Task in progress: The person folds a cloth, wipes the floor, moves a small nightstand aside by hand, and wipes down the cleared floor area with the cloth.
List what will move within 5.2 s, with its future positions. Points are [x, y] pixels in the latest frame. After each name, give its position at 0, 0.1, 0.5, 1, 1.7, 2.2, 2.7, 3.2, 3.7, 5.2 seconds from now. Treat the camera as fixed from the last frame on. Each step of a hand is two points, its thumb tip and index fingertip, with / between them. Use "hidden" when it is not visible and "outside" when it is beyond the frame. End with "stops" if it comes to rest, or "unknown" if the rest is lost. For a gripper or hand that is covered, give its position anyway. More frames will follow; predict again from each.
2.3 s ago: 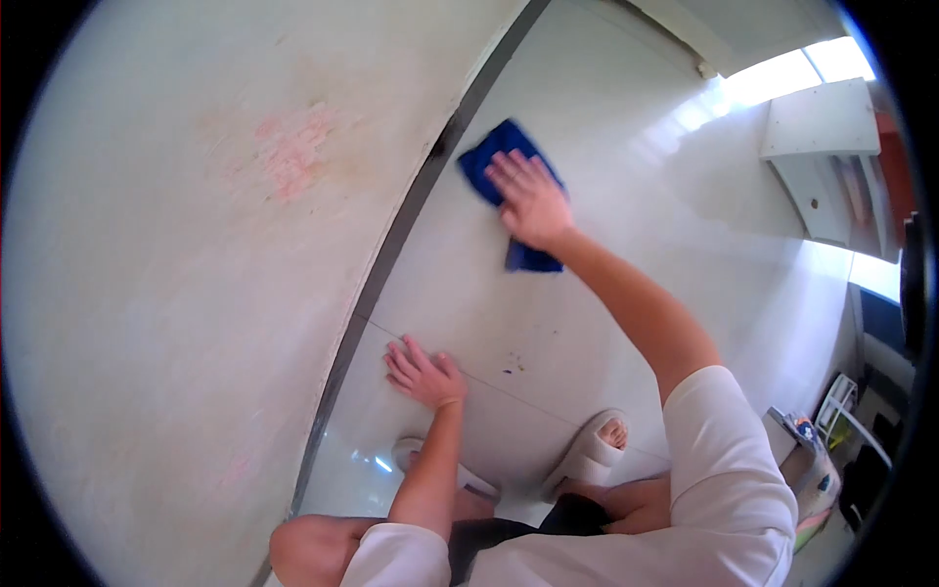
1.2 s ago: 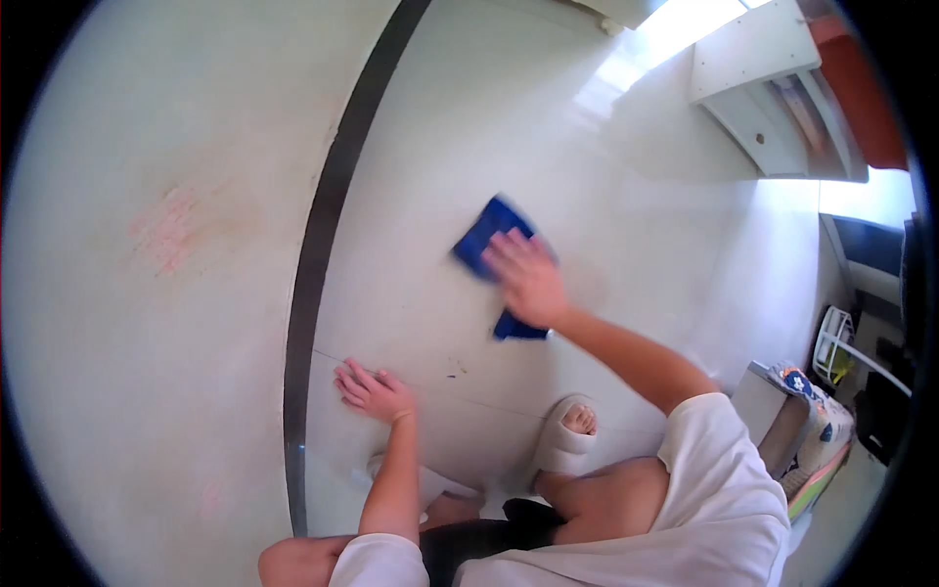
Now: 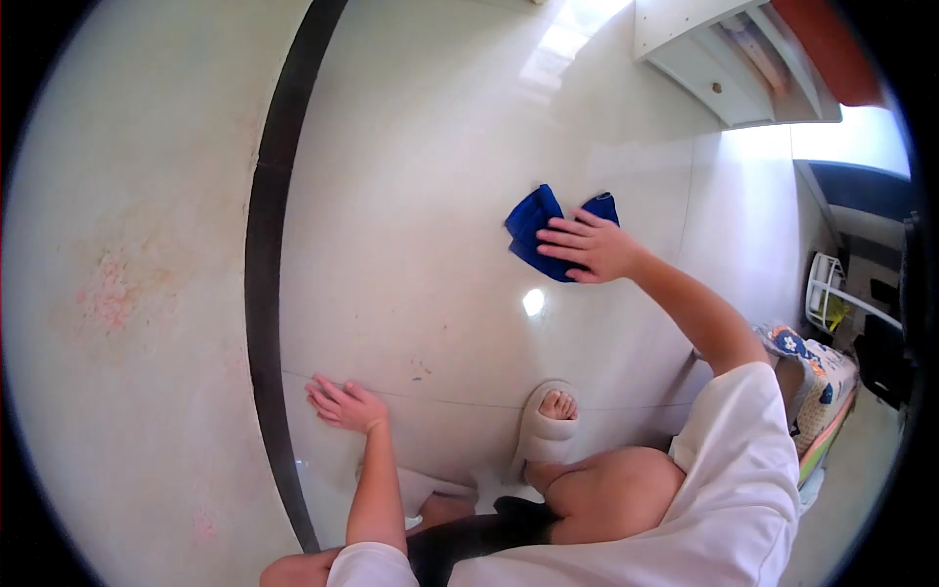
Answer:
blue cloth: [558, 235] [553, 233] [576, 305] [622, 220] [586, 177] [672, 225] [651, 280] [611, 295] [503, 316] [497, 316]
left hand: [347, 381]/[314, 376] [347, 382]/[314, 376] [345, 383]/[313, 376] [346, 382]/[313, 376] [345, 382]/[313, 375] [345, 382]/[312, 377] [344, 382]/[312, 376] [343, 382]/[311, 376] [356, 390]/[313, 375] [333, 417]/[296, 398]
right hand: [573, 270]/[542, 249] [547, 276]/[522, 247] [567, 340]/[556, 308] [599, 212]/[615, 183] [570, 165]/[586, 134] [683, 215]/[706, 241] [665, 272]/[683, 259] [592, 292]/[610, 258] [470, 309]/[488, 270] [471, 328]/[473, 286]

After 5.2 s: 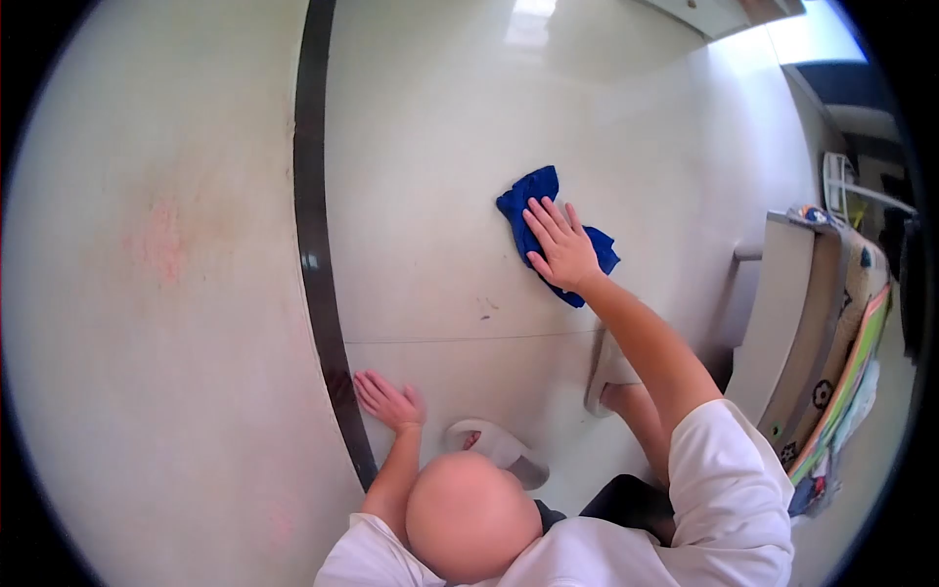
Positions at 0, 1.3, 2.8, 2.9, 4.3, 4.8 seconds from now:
blue cloth: [553, 235] [528, 227] [533, 313] [511, 319] [453, 283] [404, 278]
right hand: [531, 253]/[525, 211] [506, 234]/[487, 206] [513, 323]/[509, 290] [492, 331]/[486, 299] [453, 279]/[426, 265] [388, 296]/[361, 279]

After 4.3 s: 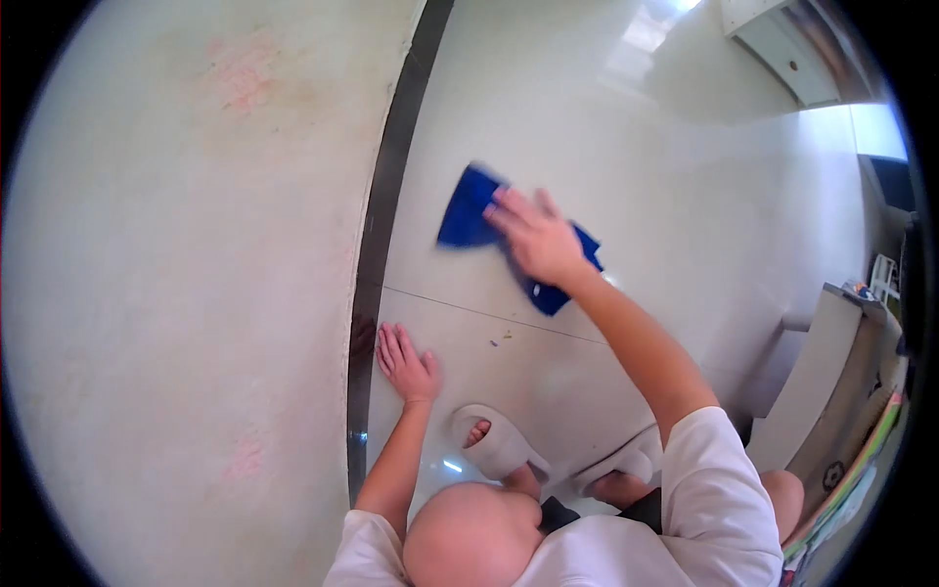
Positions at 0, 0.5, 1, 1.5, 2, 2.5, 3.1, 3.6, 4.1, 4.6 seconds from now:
blue cloth: [516, 238] [464, 219] [503, 271] [510, 356] [523, 379] [566, 353] [641, 245] [560, 372] [626, 229] [657, 270]
right hand: [515, 238]/[493, 212] [439, 237]/[417, 208] [501, 280]/[473, 284] [498, 373]/[478, 359] [571, 339]/[548, 311] [580, 365]/[564, 339] [643, 253]/[644, 213] [563, 374]/[540, 360] [592, 222]/[606, 179] [654, 282]/[683, 275]

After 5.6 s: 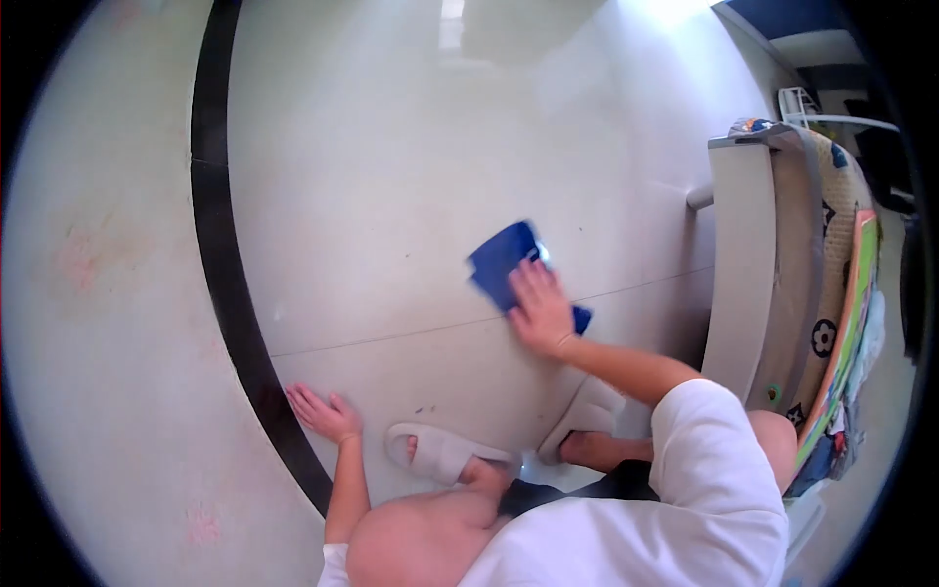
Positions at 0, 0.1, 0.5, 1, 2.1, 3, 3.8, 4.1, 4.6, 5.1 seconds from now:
blue cloth: [524, 282] [482, 315] [542, 319] [605, 300] [631, 210] [411, 308] [496, 316] [525, 310] [582, 266] [510, 334]
right hand: [515, 312]/[514, 273] [472, 349]/[472, 309] [532, 324]/[556, 292] [609, 288]/[637, 285] [631, 195]/[655, 184] [419, 331]/[381, 319] [508, 342]/[474, 319] [536, 326]/[507, 301] [579, 276]/[580, 236] [521, 343]/[493, 318]

